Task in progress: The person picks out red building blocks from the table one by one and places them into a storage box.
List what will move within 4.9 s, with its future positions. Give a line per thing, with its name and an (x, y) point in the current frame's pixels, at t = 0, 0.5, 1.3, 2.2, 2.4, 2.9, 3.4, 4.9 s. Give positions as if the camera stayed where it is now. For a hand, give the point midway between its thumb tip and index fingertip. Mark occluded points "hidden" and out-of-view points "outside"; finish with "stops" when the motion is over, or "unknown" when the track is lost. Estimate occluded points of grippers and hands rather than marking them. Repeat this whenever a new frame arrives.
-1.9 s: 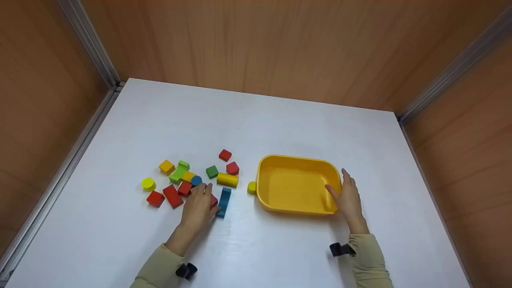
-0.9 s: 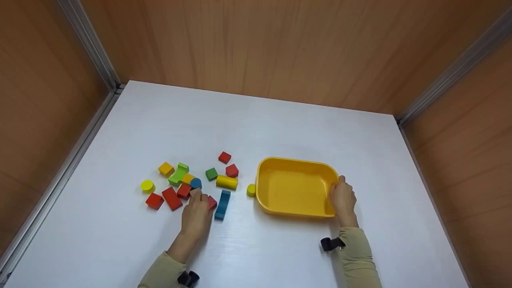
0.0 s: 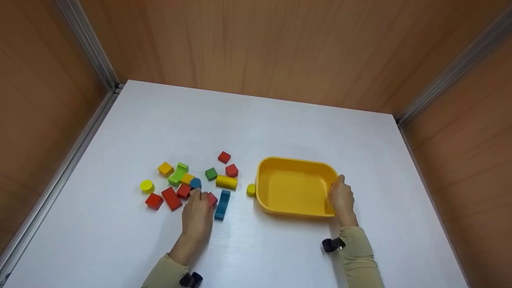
red rectangular block: (211, 199) (223, 193) (262, 186) (284, 187) (286, 189) hidden hidden (274, 194)
left hand: (206, 203) (219, 195) (257, 188) (277, 188) (278, 189) (276, 190) (275, 191) (241, 168)

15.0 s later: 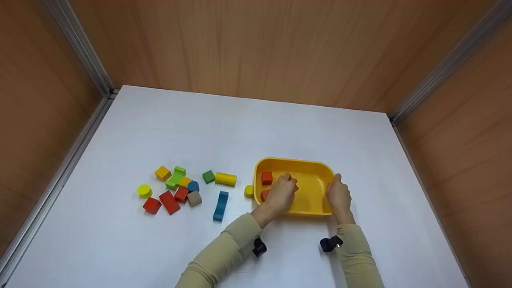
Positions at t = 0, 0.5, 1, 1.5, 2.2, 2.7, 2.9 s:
small red square block: (295, 188) (297, 196) hidden hidden (290, 198) stops
left hand: (291, 188) (293, 196) (291, 198) (294, 196) (281, 181) (245, 181) (232, 182)

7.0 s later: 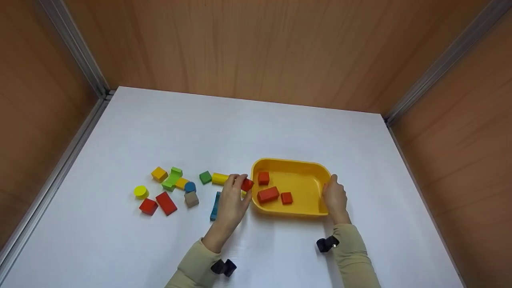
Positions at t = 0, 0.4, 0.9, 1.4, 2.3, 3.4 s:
red cube: (247, 185) (266, 180) (279, 176) hidden hidden hidden
left hand: (246, 185) (265, 180) (277, 177) (279, 175) (279, 179) (284, 175)

